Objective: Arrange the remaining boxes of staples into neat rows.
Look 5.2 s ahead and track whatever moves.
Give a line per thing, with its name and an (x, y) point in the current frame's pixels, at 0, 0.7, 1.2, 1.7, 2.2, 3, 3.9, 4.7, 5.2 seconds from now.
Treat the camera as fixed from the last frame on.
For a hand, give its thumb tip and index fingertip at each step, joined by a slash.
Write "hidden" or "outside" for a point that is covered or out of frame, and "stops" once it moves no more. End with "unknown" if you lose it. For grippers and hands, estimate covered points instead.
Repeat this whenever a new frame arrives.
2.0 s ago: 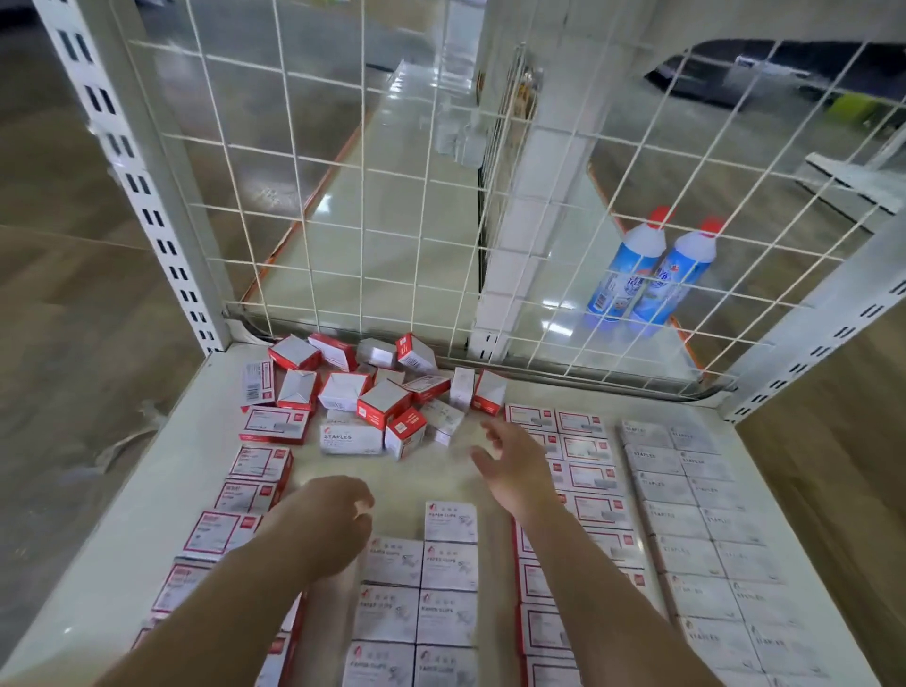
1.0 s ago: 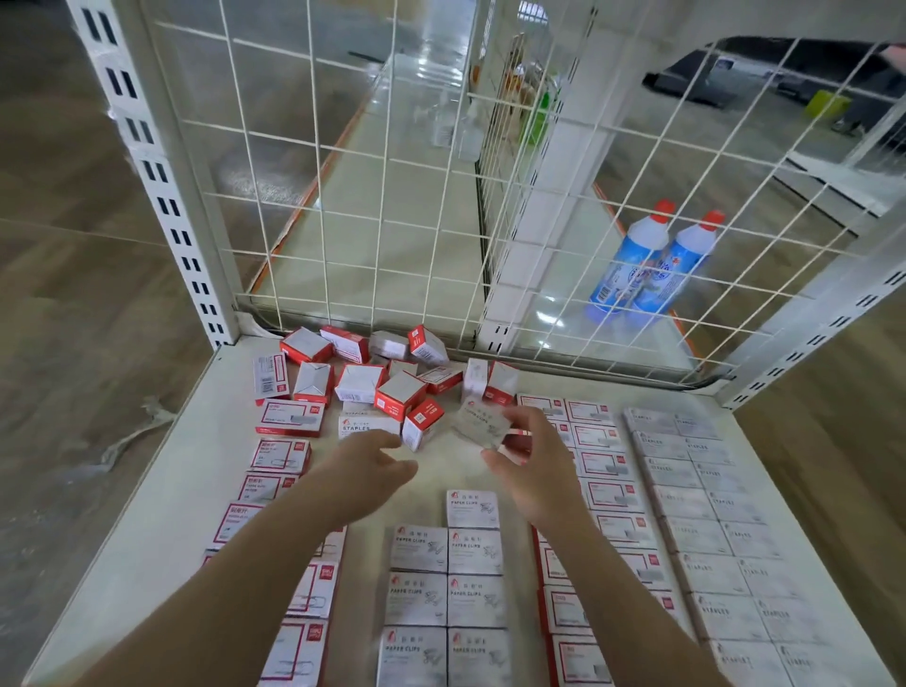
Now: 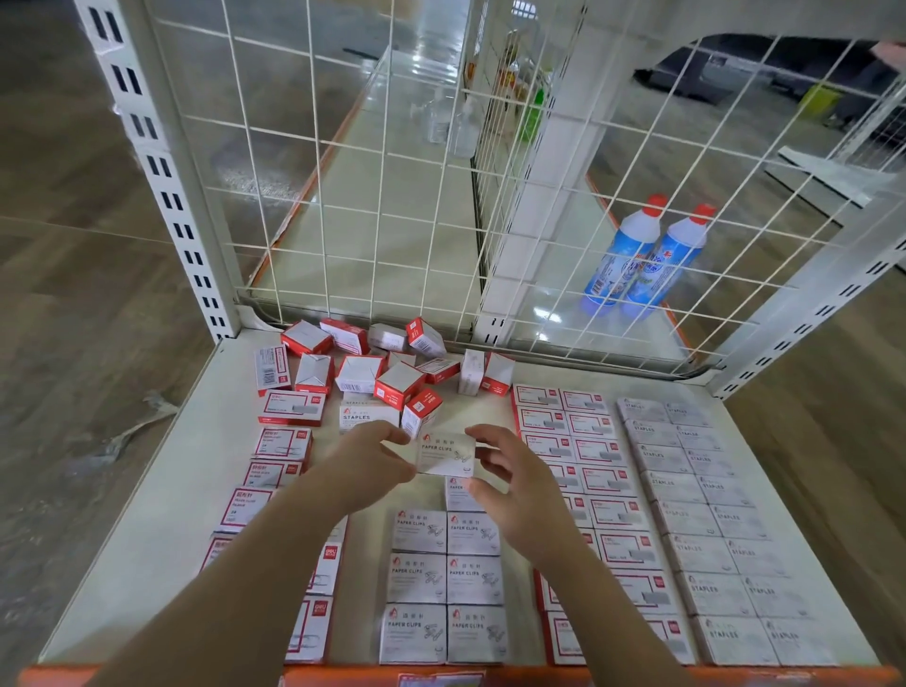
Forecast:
white paper clips box: (446, 453) (418, 484) (431, 488) stops
white paper clips box: (471, 371) (471, 371) (471, 371) (471, 371) (471, 371) (476, 375) (479, 411) (473, 442) (472, 467)
left hand: (415, 466)/(413, 439) (388, 470)/(398, 442) (412, 484)/(428, 447) (412, 486)/(430, 466) (416, 469)/(422, 464) (413, 476)/(418, 459) (466, 422)/(458, 403) (453, 439)/(452, 438) (463, 445)/(460, 439)
right hand: (462, 474)/(460, 432) (436, 495)/(434, 448) (469, 492)/(466, 456) (469, 499)/(464, 462) (484, 407)/(485, 374) (483, 378)/(482, 364) (502, 401)/(497, 414) (494, 447)/(487, 420) (488, 442)/(485, 426)

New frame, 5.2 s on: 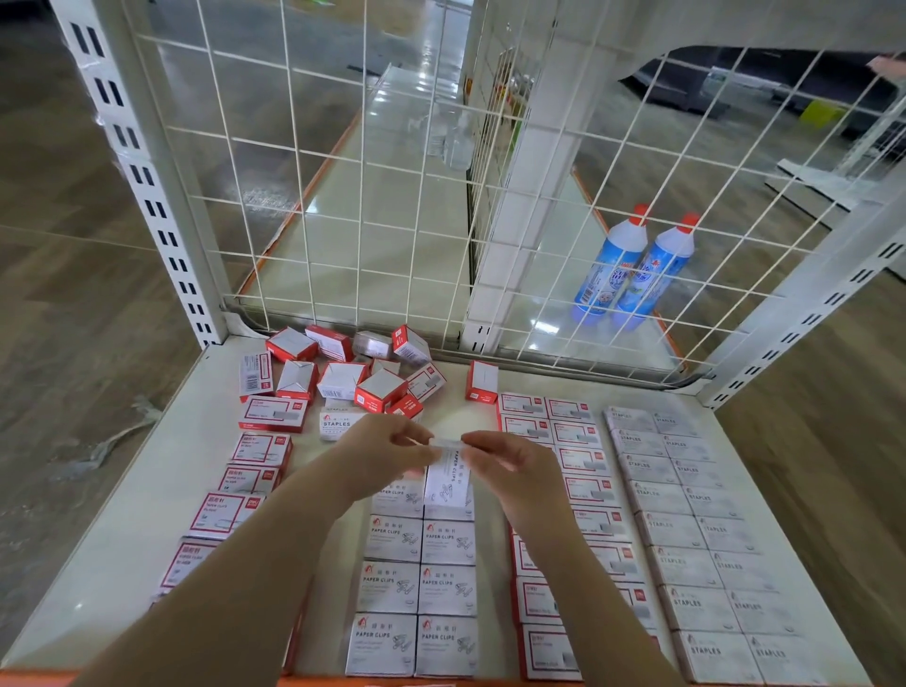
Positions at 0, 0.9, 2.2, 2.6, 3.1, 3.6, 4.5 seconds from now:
white paper clips box: (447, 475) (447, 440) (449, 462) (449, 465) (441, 466) stops
red and white paper clips box: (406, 407) (406, 407) (406, 407) (406, 407) (406, 407) (396, 413) (357, 427)
left hand: (437, 451)/(436, 446) (420, 461)/(424, 452) (431, 481)/(440, 439) (431, 481)/(437, 430) (402, 488)/(414, 435) (343, 467)/(356, 453) (348, 446)/(348, 425)
right hand: (462, 448)/(459, 432) (461, 467)/(464, 422) (461, 471)/(457, 457) (463, 480)/(463, 443) (461, 451)/(461, 415) (410, 416)/(398, 378) (388, 422)/(383, 422)

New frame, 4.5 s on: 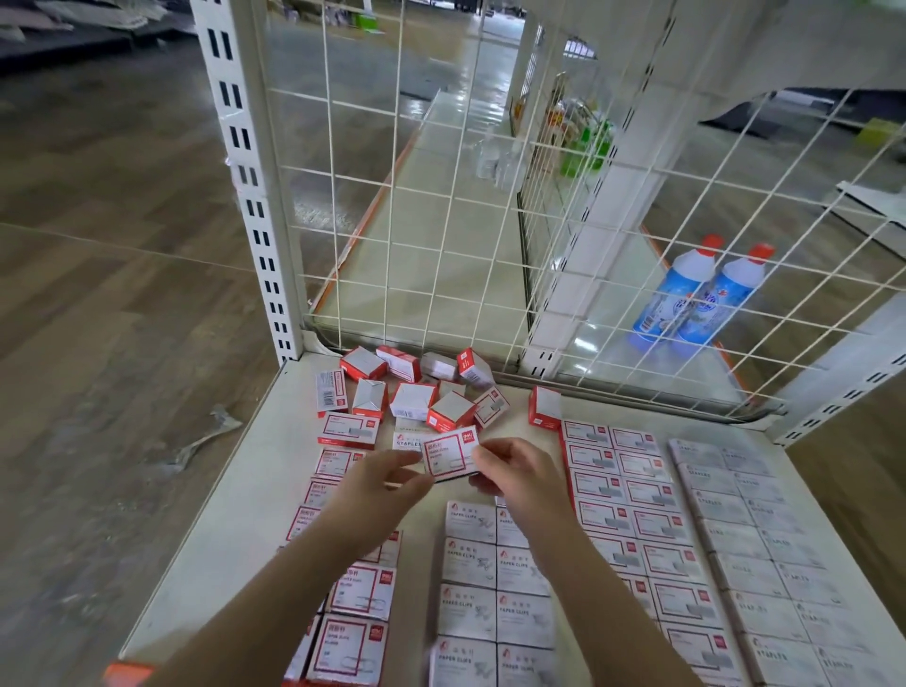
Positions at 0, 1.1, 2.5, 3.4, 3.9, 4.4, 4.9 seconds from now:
red and white paper clips box: (452, 453) (424, 488) (379, 502) stops
left hand: (433, 469)/(428, 448) (392, 492)/(393, 454) (358, 513)/(352, 476) (352, 521)/(336, 463) (354, 496)/(333, 447) (355, 485)/(336, 437) (378, 488)/(370, 444)
right hand: (471, 447)/(467, 447) (441, 505)/(443, 458) (395, 509)/(388, 478) (398, 506)/(385, 472) (396, 497)/(388, 459) (416, 474)/(412, 444) (439, 423)/(453, 394)

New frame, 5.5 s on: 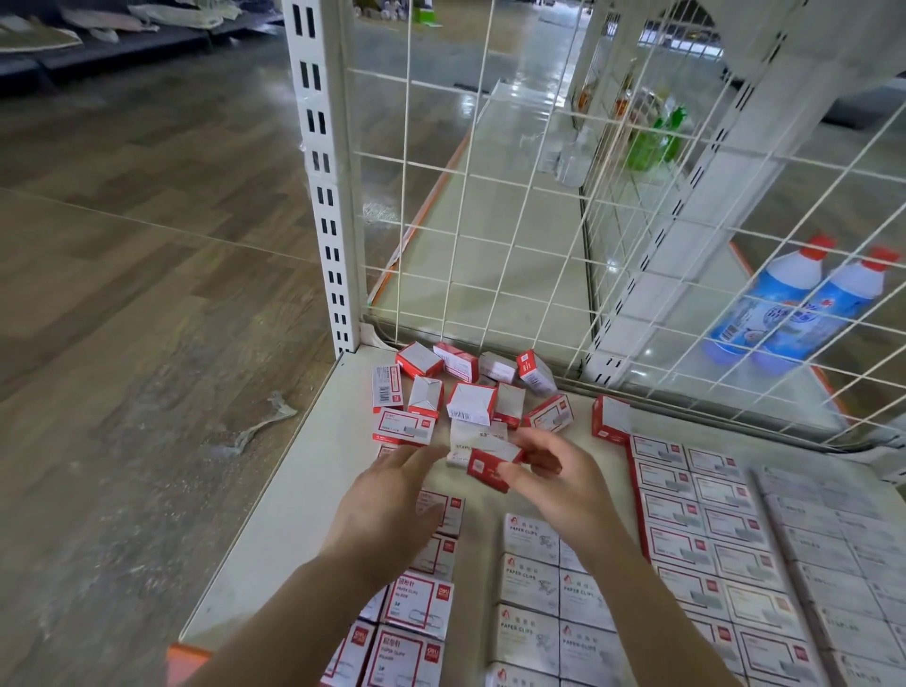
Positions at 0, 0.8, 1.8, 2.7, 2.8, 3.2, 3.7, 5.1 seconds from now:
red and white paper clips box: (494, 462) (463, 475) (472, 471) (466, 473) (470, 470) (453, 467) (447, 472) (445, 472)
left hand: (452, 485)/(456, 423) (450, 466)/(439, 470) (452, 480)/(454, 472) (434, 468)/(437, 443) (429, 459)/(431, 436) (412, 472)/(411, 439) (414, 468)/(412, 441) (440, 483)/(445, 445)
right hand: (496, 464)/(511, 426) (491, 496)/(481, 459) (499, 466)/(496, 447) (473, 506)/(483, 456) (473, 499)/(486, 453) (451, 476)/(465, 443) (456, 480)/(458, 457) (483, 479)/(483, 479)

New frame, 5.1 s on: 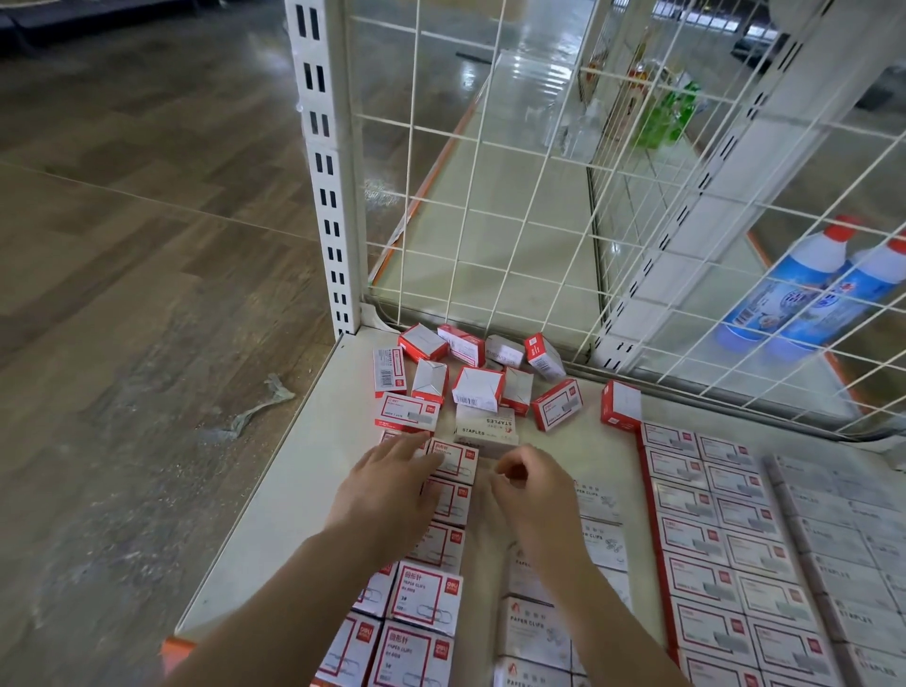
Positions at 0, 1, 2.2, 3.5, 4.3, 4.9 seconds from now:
white staples box: (487, 439) (525, 465) (575, 491) (807, 514) (878, 518) (839, 457)
left hand: (447, 472)/(452, 432) (482, 454)/(479, 428) (519, 497)/(507, 464) (692, 519)/(674, 479) (796, 575)/(777, 511) (785, 544)/(755, 503)
right hand: (491, 468)/(491, 468) (546, 469)/(538, 460) (595, 502)/(596, 455) (824, 536)/(804, 500) (891, 543)/(876, 518) (854, 475)/(840, 454)

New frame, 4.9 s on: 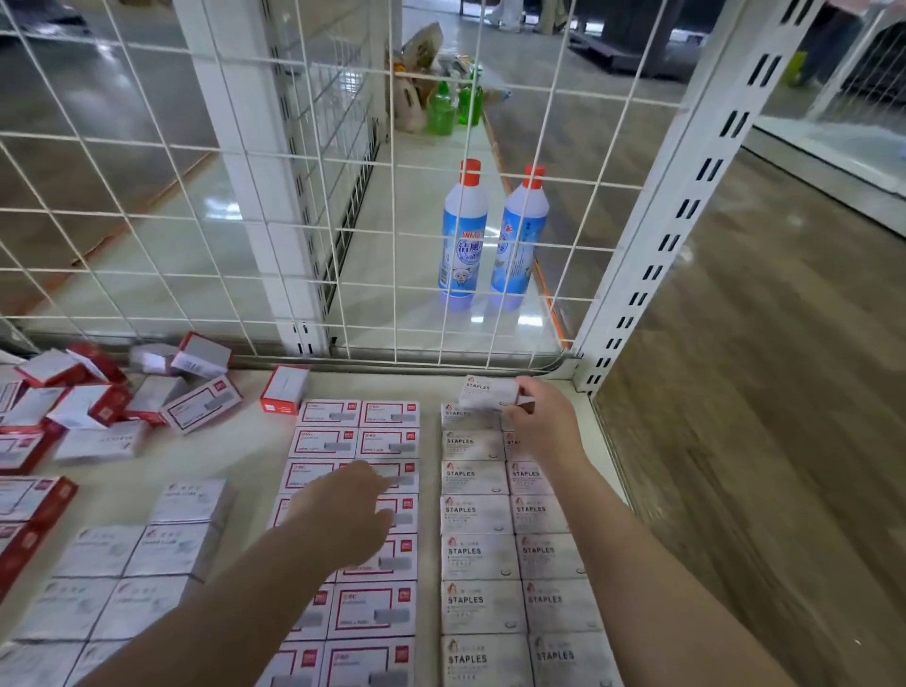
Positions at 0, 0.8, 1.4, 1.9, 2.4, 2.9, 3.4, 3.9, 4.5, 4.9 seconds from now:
white staples box: (490, 392) (466, 390) stops
small red and white box: (285, 390) (285, 390) (285, 390) (285, 390) (285, 390) (282, 390) (265, 401) (145, 465) (71, 488) (82, 505)
left hand: (402, 494)/(400, 459) (404, 494)/(399, 459) (401, 501)/(395, 458) (215, 473)/(224, 440) (174, 490)/(199, 444) (175, 509)/(198, 455) (161, 472)/(179, 437) (87, 477)/(111, 474) (59, 464)/(62, 478) (77, 523)/(97, 504)
right hand: (509, 407)/(503, 389) (493, 401)/(489, 407) (485, 420)/(481, 394) (386, 431)/(389, 400) (265, 407)/(289, 385) (290, 394)/(295, 373) (229, 412)/(271, 378) (128, 494)/(147, 414) (46, 526)/(74, 433) (86, 470)/(108, 535)

